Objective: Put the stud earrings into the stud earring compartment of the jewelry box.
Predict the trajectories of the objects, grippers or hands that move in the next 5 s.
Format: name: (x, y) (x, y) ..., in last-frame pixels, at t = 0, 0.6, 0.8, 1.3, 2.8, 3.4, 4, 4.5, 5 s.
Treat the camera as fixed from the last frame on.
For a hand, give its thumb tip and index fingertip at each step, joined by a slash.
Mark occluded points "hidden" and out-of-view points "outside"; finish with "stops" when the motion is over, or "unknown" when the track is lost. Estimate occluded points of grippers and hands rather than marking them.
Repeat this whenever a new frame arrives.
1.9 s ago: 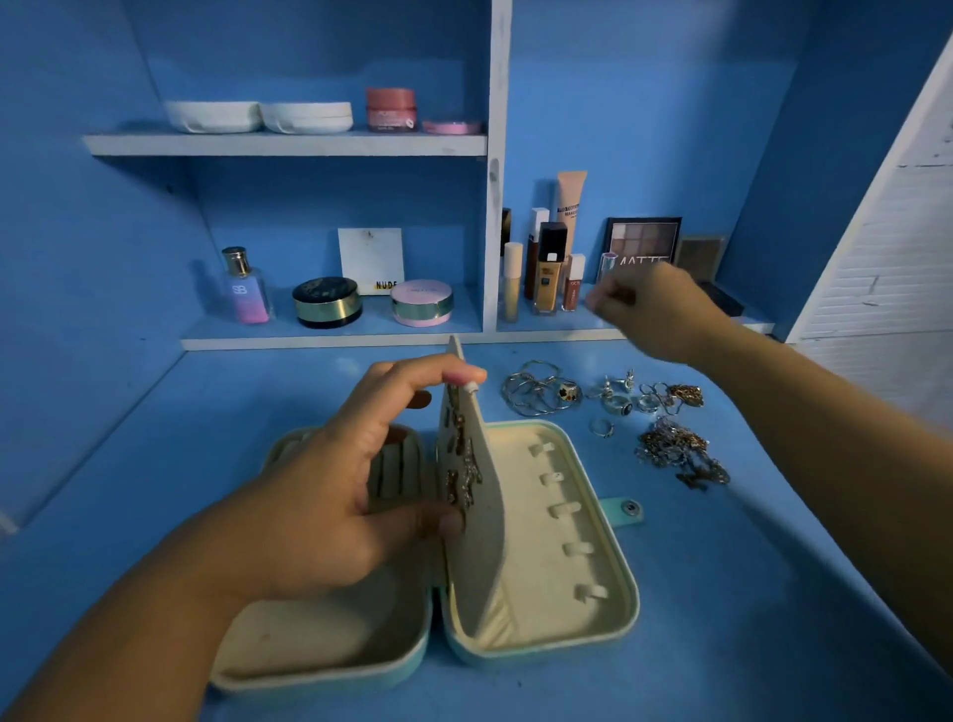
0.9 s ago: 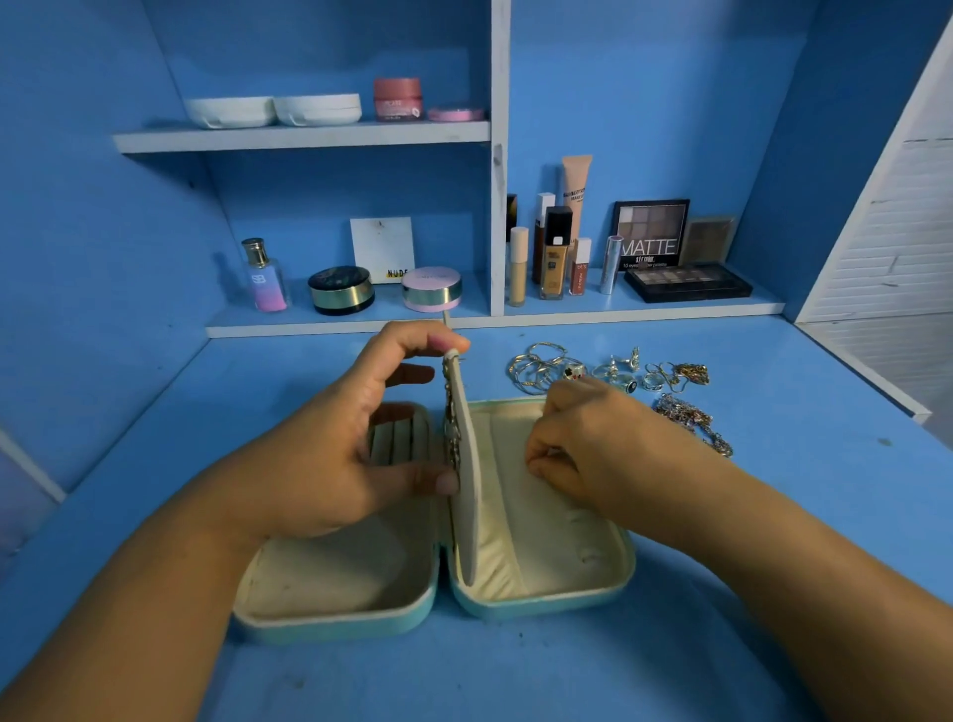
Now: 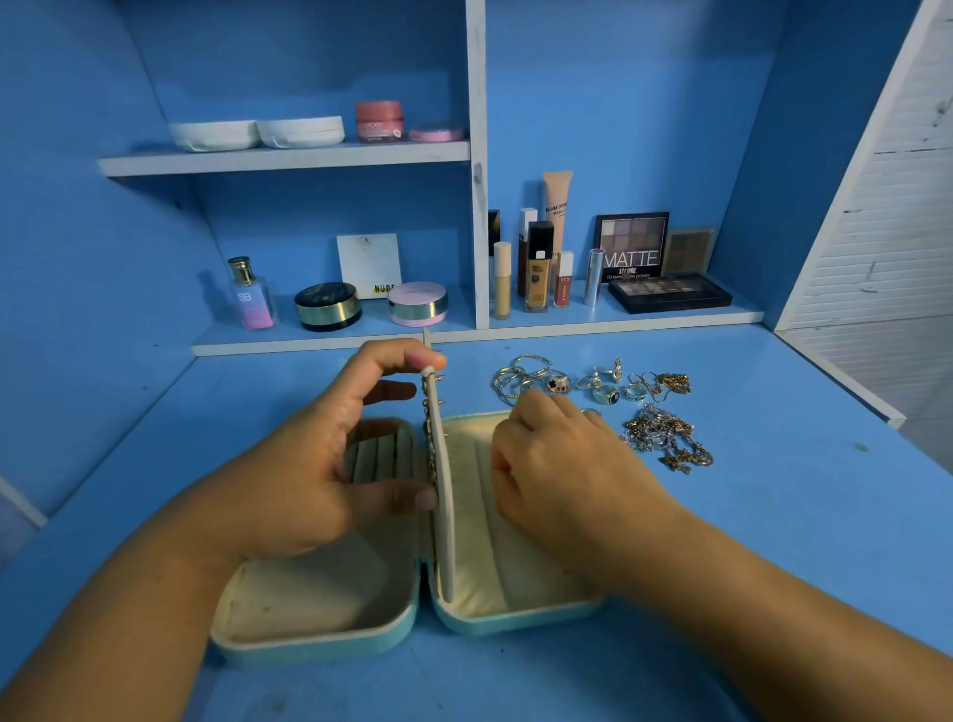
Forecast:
right hand: (509, 485)/(517, 477) (465, 470)/(467, 495) (456, 474)/(461, 502) (453, 478)/(458, 514) (446, 479)/(456, 509) (448, 473)/(459, 505) (456, 498)/(453, 487) (453, 495)/(454, 489) (448, 491)/(452, 493)

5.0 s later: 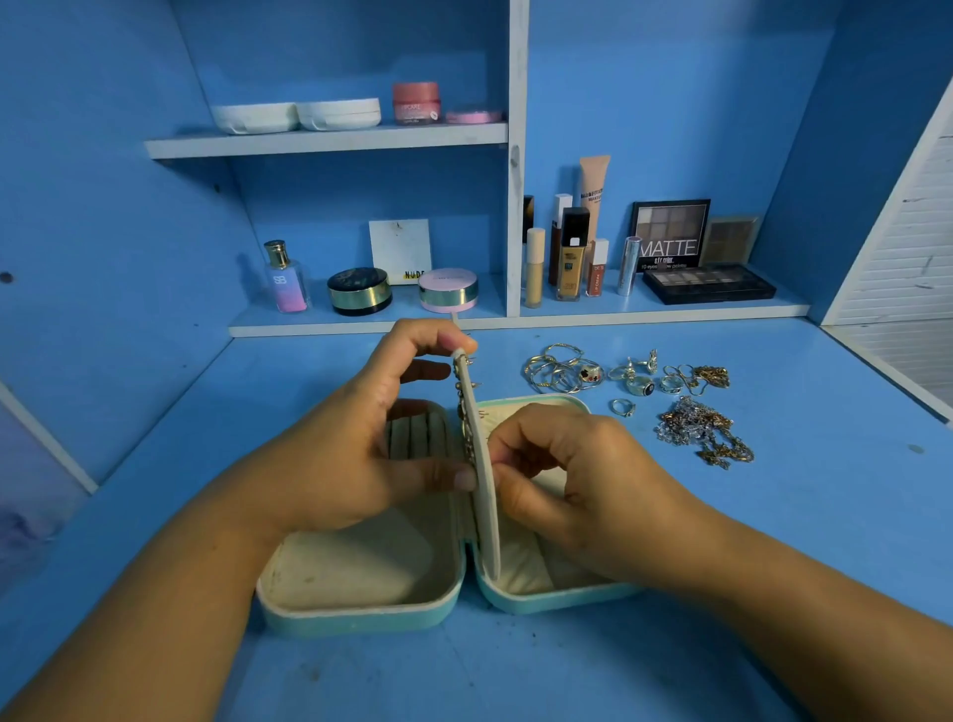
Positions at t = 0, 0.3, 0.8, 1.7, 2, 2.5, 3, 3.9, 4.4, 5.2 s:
teal jewelry box with cream lining: (466, 514) (464, 513) (465, 513) (457, 512) (461, 514) (457, 511) (457, 512) (431, 535) stops
left hand: (490, 485)/(478, 350) (492, 485)/(480, 350) (497, 490)/(497, 331) (492, 469)/(477, 370) (488, 441)/(472, 325) (471, 440)/(484, 385) (463, 440)/(481, 388) (452, 480)/(484, 416) (449, 470)/(485, 398) (441, 469)/(476, 395)
right hand: (482, 474)/(486, 477) (487, 475)/(486, 475) (564, 352)/(543, 388) (578, 385)/(554, 361) (545, 404)/(487, 360) (574, 426)/(600, 443) (600, 426)/(568, 428) (674, 353)/(664, 339) (562, 372)/(549, 361) (561, 357)/(564, 359)

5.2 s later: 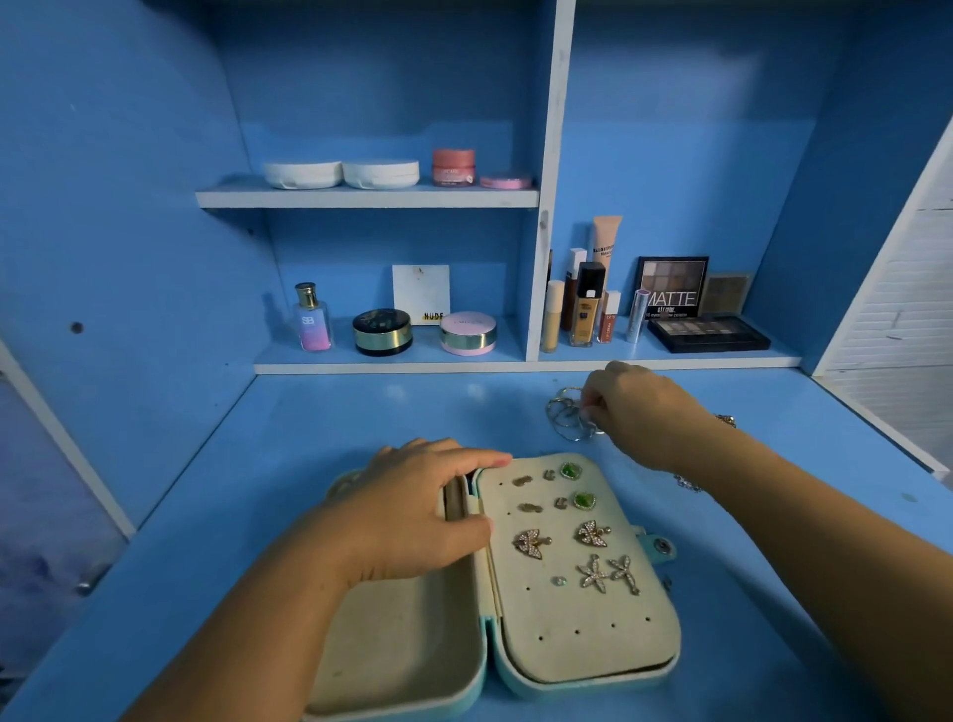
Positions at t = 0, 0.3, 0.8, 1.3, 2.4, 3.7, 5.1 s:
small silver stud earring: hidden hidden hidden (547, 454) (559, 526) hidden hidden
left hand: (490, 515)/(517, 443) (497, 516)/(526, 450) (499, 524)/(530, 449) (498, 523)/(529, 449) (485, 514)/(506, 446) (584, 531)/(575, 535) (525, 577)/(538, 386)
right hand: (586, 404)/(586, 405) (611, 450)/(613, 453) (619, 407)/(602, 405) (544, 452)/(544, 446) (560, 520)/(567, 520) (578, 436)/(561, 444) (589, 442)/(541, 416)

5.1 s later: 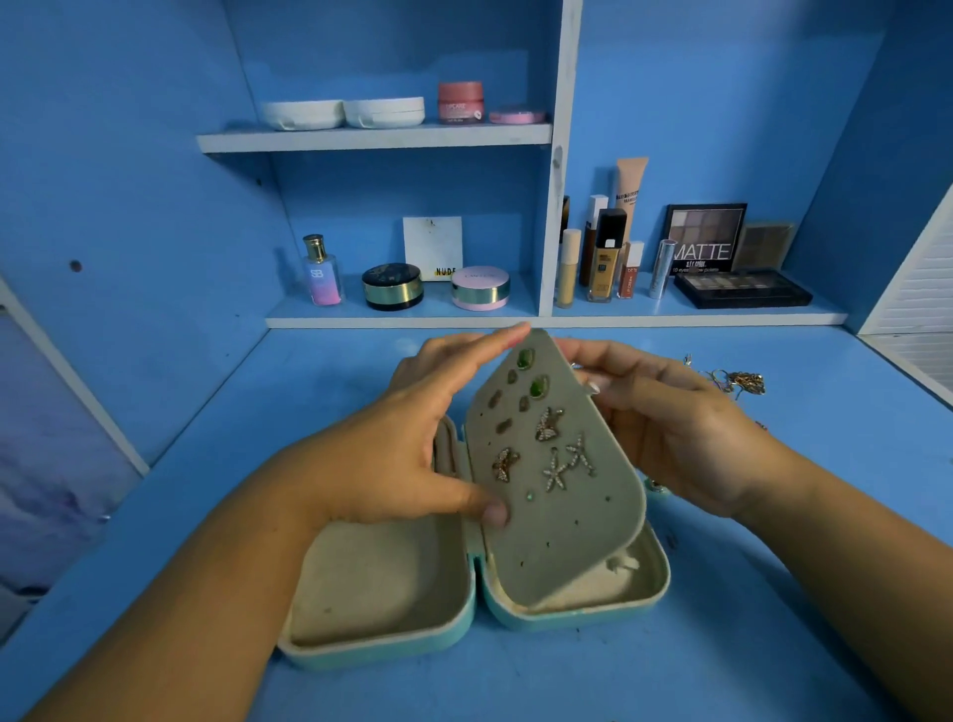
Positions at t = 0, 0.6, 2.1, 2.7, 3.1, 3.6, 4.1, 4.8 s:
left hand: (513, 524)/(534, 327) (501, 517)/(515, 334) (499, 516)/(503, 335) (497, 518)/(503, 338) (502, 516)/(504, 336) (494, 513)/(501, 338) stops
right hand: (587, 387)/(539, 361) (576, 381)/(562, 373) (624, 404)/(622, 403) (626, 414)/(639, 420) (630, 412)/(634, 411) (586, 429)/(588, 430) (560, 469)/(569, 492) (514, 503)/(519, 510)

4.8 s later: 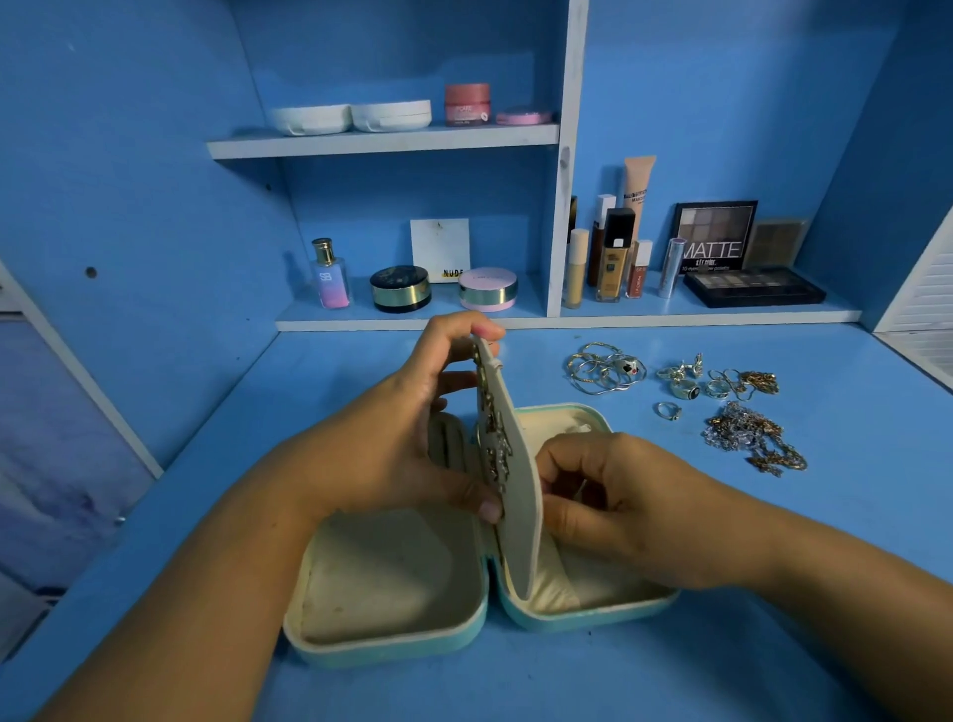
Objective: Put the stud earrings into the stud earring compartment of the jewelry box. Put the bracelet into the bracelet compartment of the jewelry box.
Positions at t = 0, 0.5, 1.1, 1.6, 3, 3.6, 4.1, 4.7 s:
teal jewelry box with cream lining: (488, 530) (490, 530) (488, 530) (488, 531) (486, 529) (486, 520) (522, 509) (540, 499)
left hand: (505, 511)/(506, 340) (505, 514)/(502, 341) (505, 515)/(500, 342) (508, 515)/(503, 343) (516, 521)/(509, 401) (479, 524)/(486, 402) (523, 490)/(449, 435) (513, 496)/(475, 373)
right hand: (526, 506)/(530, 513) (524, 511)/(535, 521) (522, 505)/(529, 516) (509, 505)/(511, 515) (595, 503)/(567, 403) (644, 547)/(579, 418) (626, 451)/(585, 387) (592, 419)/(583, 370)

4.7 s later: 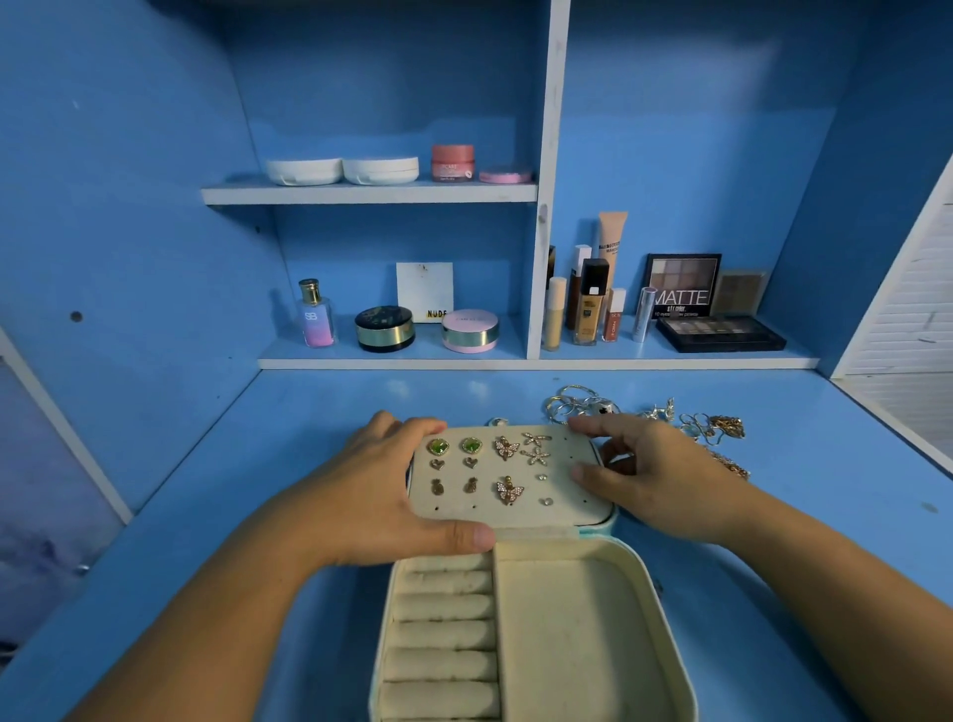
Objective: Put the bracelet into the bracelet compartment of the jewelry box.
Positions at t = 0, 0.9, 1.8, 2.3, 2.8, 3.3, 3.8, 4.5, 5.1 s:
thin wire bangle bracelet: (576, 399) (573, 397) (597, 365) (602, 394) (607, 388) (611, 385) (582, 404) (573, 554) (588, 630)
gold bangle bracelet: (561, 409) (561, 409) (561, 409) (561, 409) (561, 406) (561, 366) (567, 612) (598, 655) (598, 655)
left hand: (490, 545)/(456, 417) (415, 432)/(415, 405) (419, 427)/(413, 405) (487, 382)/(478, 379) (561, 403)/(547, 401) (540, 347)/(535, 358) (551, 551)/(536, 559) (406, 503)/(393, 466) (390, 516)/(386, 463)
right hand: (569, 463)/(561, 414) (575, 377)/(582, 386) (616, 350)/(606, 348) (617, 388)/(615, 385) (620, 383)/(619, 382) (626, 378)/(622, 377) (595, 392)/(588, 384) (560, 520)/(551, 514) (570, 581)/(564, 566)

